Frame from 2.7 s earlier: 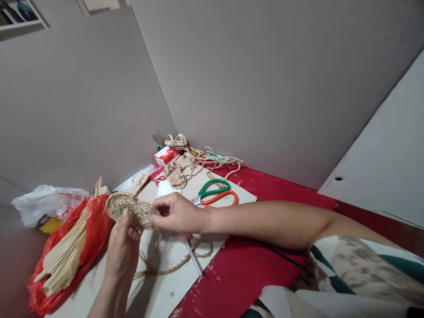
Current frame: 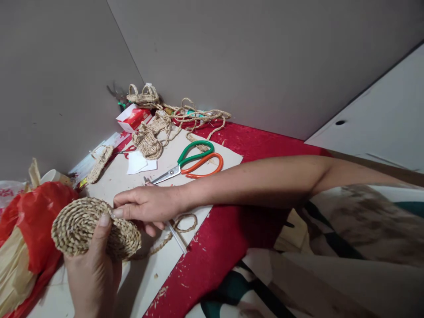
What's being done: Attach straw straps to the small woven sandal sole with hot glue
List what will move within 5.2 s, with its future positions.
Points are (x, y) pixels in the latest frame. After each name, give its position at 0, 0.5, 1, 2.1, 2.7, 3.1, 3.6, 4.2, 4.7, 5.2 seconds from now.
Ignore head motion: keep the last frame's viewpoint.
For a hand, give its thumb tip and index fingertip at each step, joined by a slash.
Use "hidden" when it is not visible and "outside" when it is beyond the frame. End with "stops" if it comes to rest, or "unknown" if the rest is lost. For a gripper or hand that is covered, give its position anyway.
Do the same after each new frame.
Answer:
woven straw sandal sole: (96, 230) (92, 227) (92, 239) (72, 202) (84, 205) (85, 211) (87, 222) (67, 228) (71, 224) (82, 216)
left hand: (110, 212)/(96, 200) (94, 214)/(92, 205) (99, 226)/(91, 209) (96, 217)/(80, 198) (52, 222)/(71, 216) (58, 230)/(58, 233) (35, 248)/(80, 237) (3, 249)/(47, 205) (30, 224)/(57, 197) (43, 214)/(64, 194)
right hand: (112, 221)/(125, 219) (106, 224)/(117, 242) (115, 222)/(110, 258) (96, 217)/(91, 203) (112, 195)/(88, 229) (113, 200)/(90, 235) (116, 200)/(90, 245) (99, 197)/(121, 229) (103, 151)/(123, 153) (205, 161)/(196, 159)

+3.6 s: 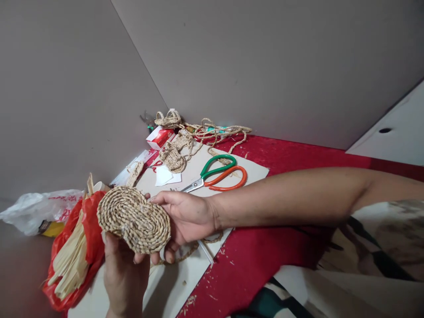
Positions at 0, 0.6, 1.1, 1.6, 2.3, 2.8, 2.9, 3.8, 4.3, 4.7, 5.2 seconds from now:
woven straw sandal sole: (134, 220) (120, 223) (122, 221) (126, 217) (133, 219) (132, 218) (134, 223) (150, 235) (153, 236) (150, 238) (141, 240)
scissors with green and orange handles: (213, 176) (213, 176) (213, 176) (213, 176) (229, 164) (197, 127) (193, 150) (164, 195) (166, 195) (171, 192) (174, 192)
left hand: (108, 232)/(130, 231) (88, 231)/(108, 206) (101, 217)/(113, 200) (103, 212)/(114, 199) (113, 214)/(125, 200) (115, 214)/(121, 198) (117, 215)/(125, 199) (134, 218)/(151, 208) (142, 221)/(156, 212) (137, 221)/(158, 214) (138, 218)/(146, 222)
right hand: (152, 205)/(137, 238) (141, 202)/(156, 230) (148, 167)/(161, 168) (229, 173)/(220, 172) (247, 156)/(252, 157) (213, 127)/(212, 122) (203, 153)/(203, 139) (180, 199)/(183, 174) (181, 199)/(191, 176) (185, 197)/(195, 175) (190, 203)/(192, 179)

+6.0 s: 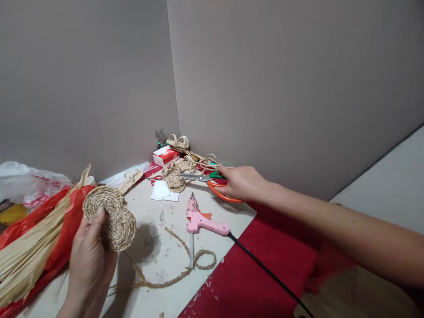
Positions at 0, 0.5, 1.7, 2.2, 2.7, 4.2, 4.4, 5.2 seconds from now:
woven straw sandal sole: (110, 217) (132, 228) (170, 248) (175, 259) (161, 244) (168, 239) (168, 240) (156, 231)
scissors with green and orange handles: (211, 180) (228, 186) stops
left hand: (106, 207)/(105, 197) (129, 214)/(129, 203) (179, 236)/(170, 224) (181, 242)/(174, 237) (161, 238)/(157, 228) (151, 227)/(152, 224) (154, 229)/(155, 226) (135, 225)/(135, 223)
right hand: (211, 185)/(220, 177) (190, 203)/(188, 199) (156, 202)/(131, 211) (156, 218)/(134, 212) (159, 230)/(155, 236) (155, 217)/(161, 210) (154, 226)/(157, 220) (157, 228)/(182, 224)

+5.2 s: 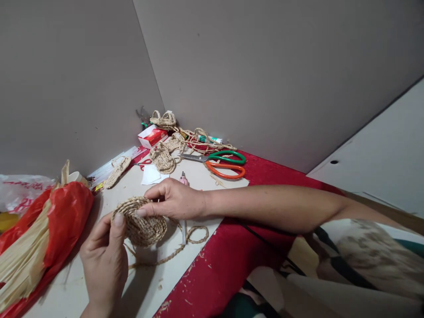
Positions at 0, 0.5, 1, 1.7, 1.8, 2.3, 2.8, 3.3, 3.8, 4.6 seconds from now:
woven straw sandal sole: (140, 222) (144, 228) (146, 231) (135, 203) (135, 202) (135, 193) (134, 195) (135, 202) (139, 213) (143, 230)
left hand: (119, 219)/(121, 216) (126, 218)/(127, 217) (131, 216)/(132, 216) unknown
right hand: (134, 222)/(165, 211) (136, 217)/(145, 214) (134, 213)/(140, 212) (135, 203)/(160, 204) (136, 201)/(157, 203) (138, 201)/(161, 203) (138, 204)/(161, 207) (135, 214)/(149, 226) (139, 179)/(134, 181) (136, 192)/(136, 200)

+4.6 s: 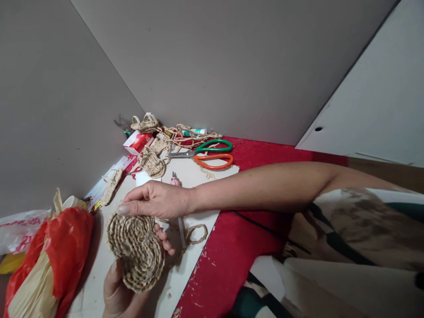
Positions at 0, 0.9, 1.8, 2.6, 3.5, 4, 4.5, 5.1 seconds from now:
woven straw sandal sole: (136, 249) (127, 236) (127, 235) (115, 225) (120, 229) (123, 234) (125, 237) (129, 238)
scissors with green and orange handles: (203, 155) (203, 155) (203, 155) (200, 156) (198, 169) (174, 195) (174, 194) (180, 195)
left hand: (106, 258)/(137, 226) (109, 247)/(116, 222) (109, 241)/(118, 221) (101, 228)/(115, 210) (105, 238)/(123, 210) (107, 243)/(112, 215) (103, 247)/(113, 214) (106, 245)/(120, 210)
right hand: (119, 214)/(121, 221) (131, 230)/(130, 230) (137, 216)/(141, 220) (209, 159)/(207, 157) (203, 183)/(205, 168) (184, 207)/(186, 183) (183, 207)/(184, 182) (188, 205)/(192, 182)

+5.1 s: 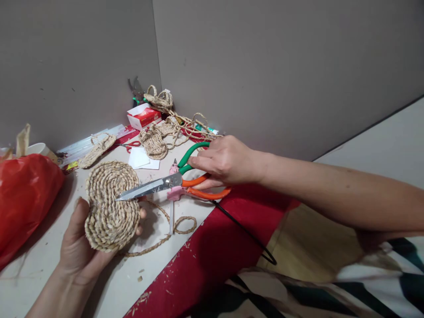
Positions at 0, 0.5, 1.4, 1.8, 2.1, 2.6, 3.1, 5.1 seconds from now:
scissors with green and orange handles: (181, 178) (183, 180) (181, 182) (182, 182) (183, 181) (182, 183) (180, 182) (217, 143)
right hand: (190, 190)/(195, 170) (192, 190)/(196, 171) (190, 195)/(195, 174) (192, 196)/(197, 176) (190, 191)/(194, 176) (189, 194)/(196, 177) (187, 192)/(191, 176) (210, 153)/(220, 147)

